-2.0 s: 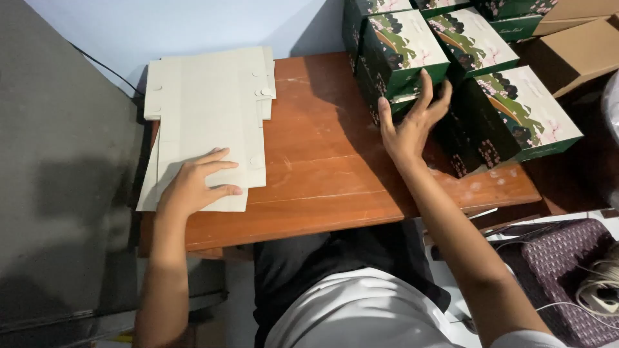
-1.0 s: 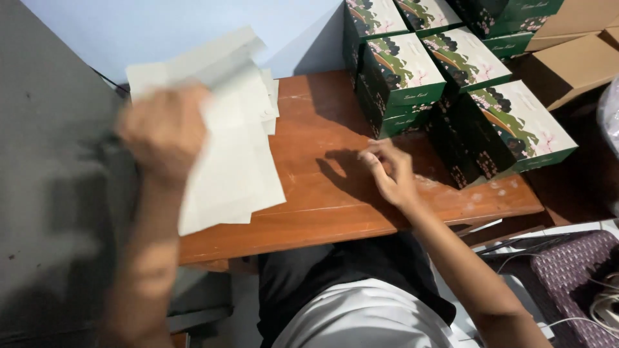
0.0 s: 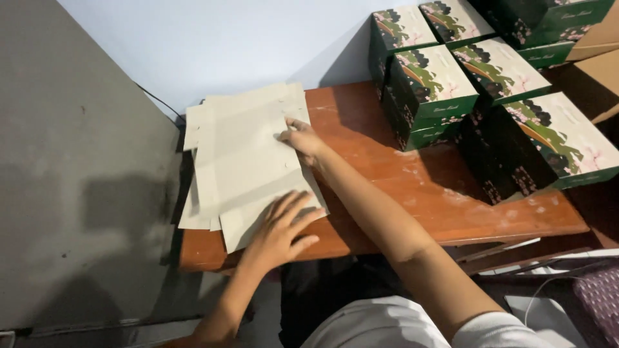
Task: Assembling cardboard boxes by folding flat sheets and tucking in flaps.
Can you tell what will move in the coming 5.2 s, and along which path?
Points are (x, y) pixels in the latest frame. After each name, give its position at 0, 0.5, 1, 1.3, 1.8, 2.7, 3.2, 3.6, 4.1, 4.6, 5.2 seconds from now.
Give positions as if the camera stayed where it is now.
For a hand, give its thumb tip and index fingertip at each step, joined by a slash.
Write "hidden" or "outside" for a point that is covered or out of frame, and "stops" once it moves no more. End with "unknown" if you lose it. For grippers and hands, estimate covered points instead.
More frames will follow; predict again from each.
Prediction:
cardboard box blank with green printed face: (253, 150) (318, 159) (353, 209) (355, 212) (348, 210) (352, 208) (352, 210) (354, 214) (348, 212) stops
flat pale cardboard sheet: (263, 198) (228, 162) (233, 156) stops
left hand: (318, 239)/(323, 212) (259, 218)/(262, 210) (308, 174)/(278, 145) (344, 154)/(331, 121) (336, 150)/(325, 130) (355, 135)/(381, 121) (349, 127)/(372, 120) (359, 154)/(391, 108) (350, 130)/(355, 125) (344, 160)/(345, 144) (344, 154)/(341, 146)
right hand: (276, 135)/(279, 120) (357, 147)/(353, 124) (401, 212)/(408, 200) (361, 164)/(363, 135) (358, 141)/(352, 106) (370, 146)/(391, 96) (378, 145)/(404, 93) (373, 148)/(394, 94) (375, 153)/(376, 117) (367, 157)/(349, 139) (364, 164)/(354, 154)

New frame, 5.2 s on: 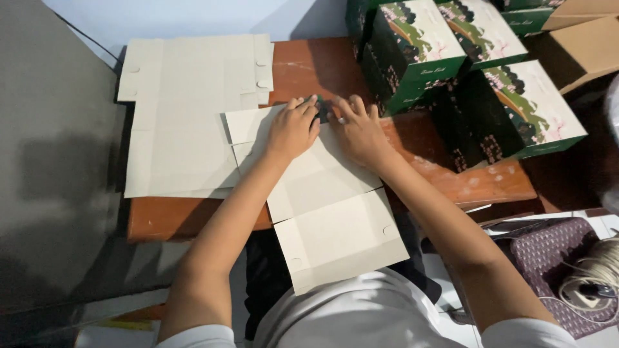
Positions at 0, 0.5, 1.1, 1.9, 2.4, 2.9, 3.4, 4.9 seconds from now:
cardboard box blank with green printed face: (321, 186) (328, 181) (325, 183) (326, 184) (329, 186) (323, 182) (293, 160) (310, 155)
left hand: (319, 120)/(317, 111) (313, 116)/(316, 86) (283, 127)/(264, 89) (310, 137)/(306, 108) (310, 142)/(319, 120) (274, 109)/(283, 72) (243, 116)/(205, 78) (320, 127)/(318, 103)
right hand: (340, 132)/(330, 120) (329, 107)/(331, 77) (335, 115)/(324, 93) (317, 129)/(307, 108) (321, 132)/(308, 106) (350, 118)/(347, 83) (330, 125)/(340, 104) (324, 122)/(313, 123)

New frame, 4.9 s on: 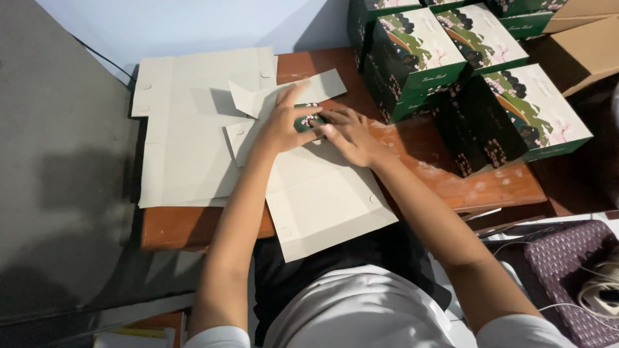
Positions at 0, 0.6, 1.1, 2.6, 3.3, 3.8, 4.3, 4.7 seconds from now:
left hand: (323, 135)/(321, 112) (320, 132)/(311, 105) (322, 131)/(299, 103) (263, 160)/(235, 122) (293, 145)/(279, 119) (293, 166)/(282, 138) (302, 154)/(273, 108) (268, 149)/(275, 125)
right hand: (326, 131)/(317, 131) (331, 145)/(320, 104) (348, 175)/(336, 131) (332, 131)/(325, 112) (292, 131)/(280, 118) (292, 131)/(280, 114) (329, 131)/(331, 102) (347, 166)/(363, 149)

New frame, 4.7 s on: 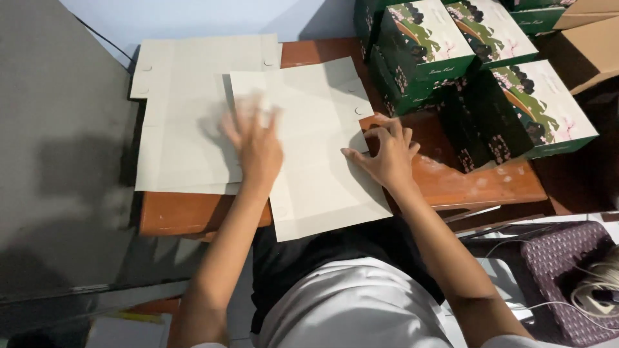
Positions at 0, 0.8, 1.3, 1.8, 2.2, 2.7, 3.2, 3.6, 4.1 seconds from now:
cardboard box blank with green printed face: (314, 145) (325, 147) (323, 149) (325, 147) (326, 149) (325, 145) (324, 149) (327, 153) (315, 145)
left hand: (270, 136)/(278, 111) (341, 166)/(346, 131) (342, 164)/(346, 132) (331, 166)/(302, 124) (315, 175)/(284, 146) (312, 183)/(303, 158) (307, 184)/(295, 167) (311, 171)/(285, 144) (348, 197)/(343, 162)
right hand: (350, 156)/(367, 139) (352, 175)/(351, 129) (360, 191)/(364, 140) (344, 160)/(366, 104) (364, 141)/(364, 129) (318, 160)/(304, 137) (316, 165)/(290, 141) (349, 169)/(356, 134) (367, 186)/(389, 186)

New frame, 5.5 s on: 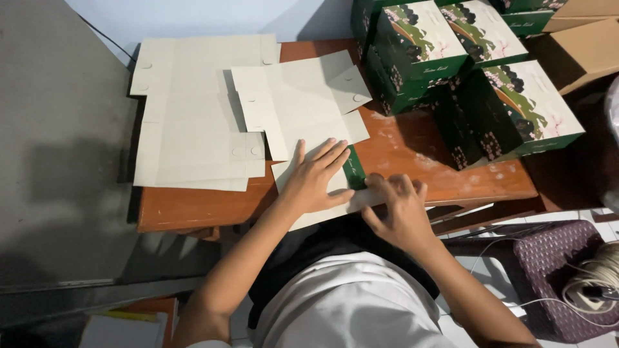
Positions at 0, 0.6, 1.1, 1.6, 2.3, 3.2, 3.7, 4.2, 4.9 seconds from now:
left hand: (354, 194)/(349, 152) (319, 202)/(277, 172) (331, 213)/(305, 185) (324, 233)/(304, 203) (284, 188)/(287, 159) (351, 213)/(354, 183) (354, 212)/(355, 184) (297, 230)/(313, 195) (316, 220)/(310, 213)
right hand: (363, 208)/(367, 179) (373, 169)/(383, 148) (314, 182)/(297, 161) (314, 181)/(294, 161) (376, 204)/(400, 181) (351, 215)/(360, 181) (357, 239)/(365, 203) (354, 207)/(371, 165) (364, 192)/(371, 173)

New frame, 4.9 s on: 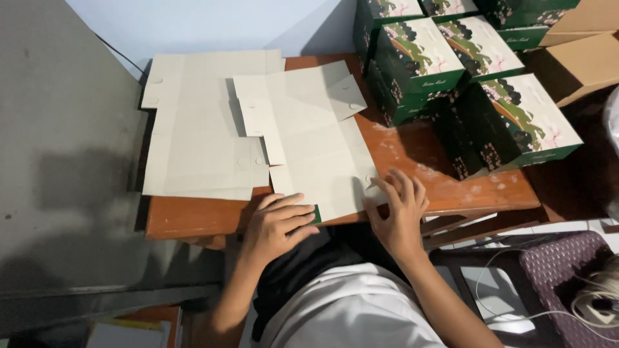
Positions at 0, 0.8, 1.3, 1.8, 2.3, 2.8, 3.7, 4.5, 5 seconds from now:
left hand: (319, 228)/(313, 220) (305, 221)/(296, 232) (308, 210)/(298, 208) (325, 206)/(330, 201) (309, 228)/(306, 208) (314, 203)/(306, 185) (320, 185)/(320, 169) (317, 223)/(310, 188) (298, 193)/(262, 167)
right hand: (367, 200)/(373, 181) (316, 225)/(311, 210) (345, 202)/(345, 192) (328, 193)/(336, 174) (349, 187)/(359, 151) (360, 190)/(367, 176) (346, 170)/(369, 140) (349, 208)/(339, 182) (348, 187)/(369, 160)

